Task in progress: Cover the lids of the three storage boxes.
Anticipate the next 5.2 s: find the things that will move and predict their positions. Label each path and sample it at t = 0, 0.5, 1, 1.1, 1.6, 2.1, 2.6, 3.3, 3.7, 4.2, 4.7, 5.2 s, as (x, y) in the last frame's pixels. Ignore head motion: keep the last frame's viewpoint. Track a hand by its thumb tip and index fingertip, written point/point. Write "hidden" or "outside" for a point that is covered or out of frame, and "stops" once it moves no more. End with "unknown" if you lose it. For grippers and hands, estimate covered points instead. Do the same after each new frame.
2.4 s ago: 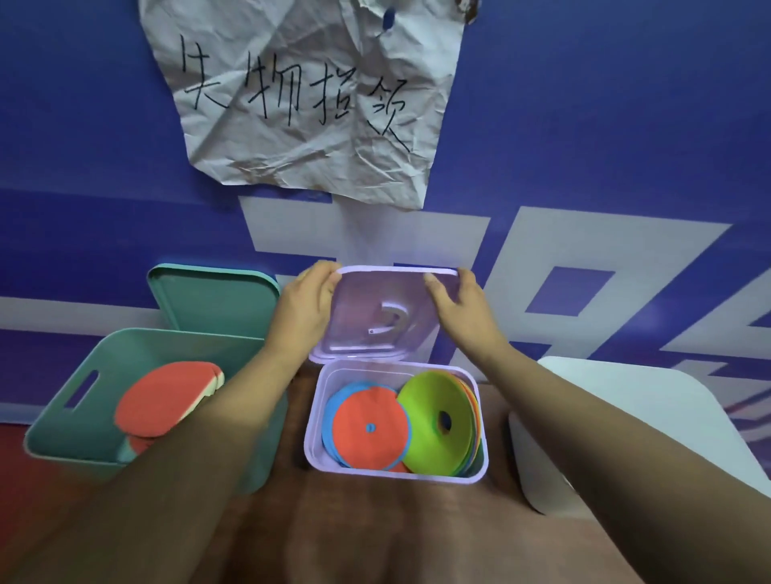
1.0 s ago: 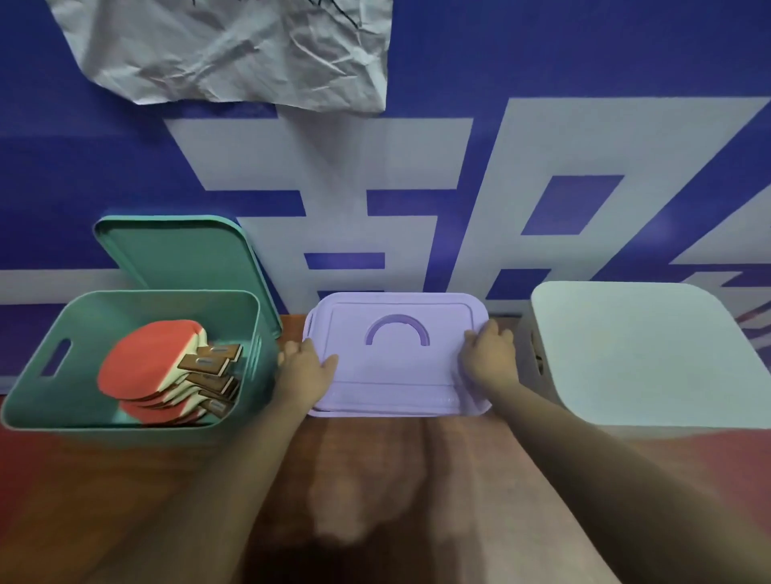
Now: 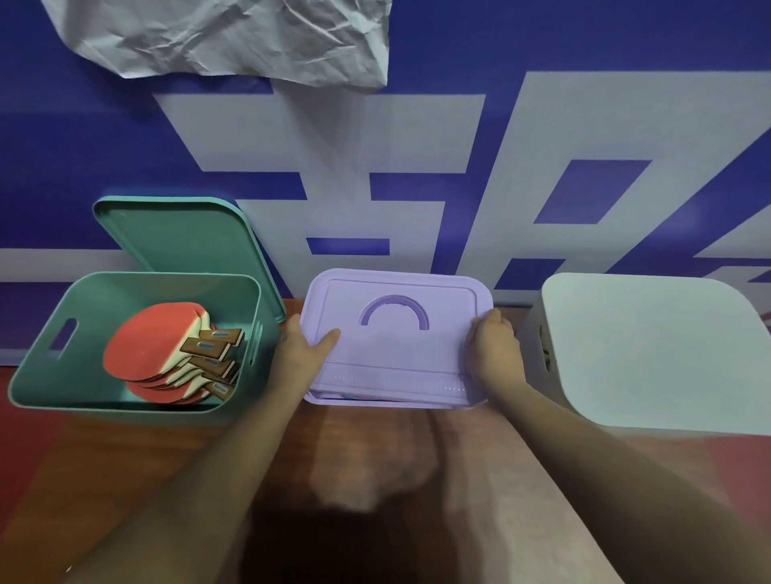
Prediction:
green box lid: (190, 259) (190, 259) (190, 259) (190, 259) (190, 259) (190, 259) (190, 259) (190, 259) (182, 245) (37, 208) (100, 308) (158, 332)
left hand: (337, 332)/(307, 321) (331, 349)/(305, 323) (337, 343)/(317, 318) (338, 342)/(318, 317) (341, 344)/(318, 320) (344, 340)/(321, 313) (243, 318)/(226, 305) (104, 233)/(78, 207) (87, 220)/(100, 213) outside outside (6, 344)/(15, 339)
right hand: (483, 325)/(486, 325) (467, 327)/(475, 320) (470, 327)/(481, 320) (470, 330)/(481, 320) (470, 332)/(476, 327) (469, 329)/(478, 329) (411, 285)/(431, 277) (194, 221)/(240, 214) (171, 210)/(211, 209) (89, 157)/(125, 185) (145, 306)/(153, 295) (217, 325)/(228, 325)

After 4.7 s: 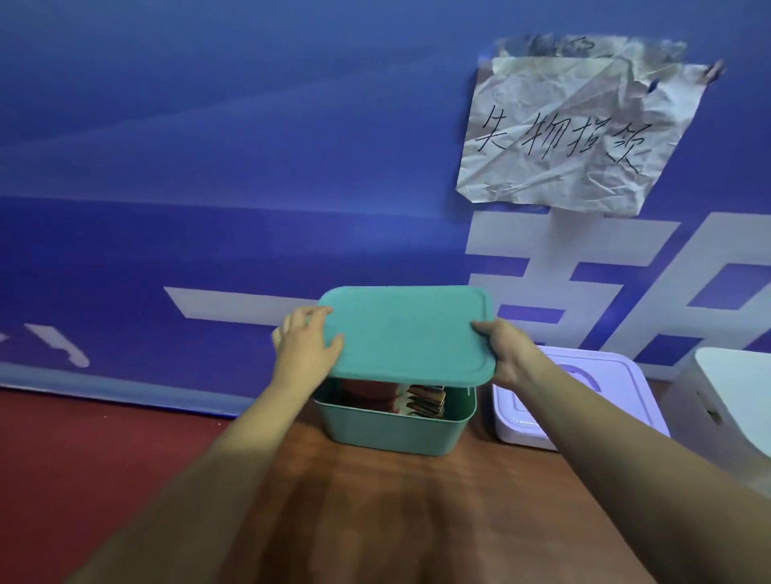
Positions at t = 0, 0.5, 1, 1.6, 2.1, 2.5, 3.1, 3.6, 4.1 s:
green box lid: (406, 334) (398, 362) (399, 376) (397, 372) (399, 368) stops
left hand: (341, 333)/(325, 315) (317, 356)/(313, 354) (319, 364)/(313, 364) (322, 352)/(314, 358) (326, 345)/(320, 352) (331, 333)/(322, 342) (326, 348)/(320, 354) (360, 413)/(359, 372) (358, 408)/(363, 380)
right hand: (470, 329)/(458, 325) (470, 356)/(469, 358) (477, 370)/(475, 377) (472, 354)/(471, 364) (472, 346)/(471, 360) (472, 336)/(472, 350) (471, 351)/(471, 361) (420, 409)/(434, 374) (426, 417)/(428, 387)

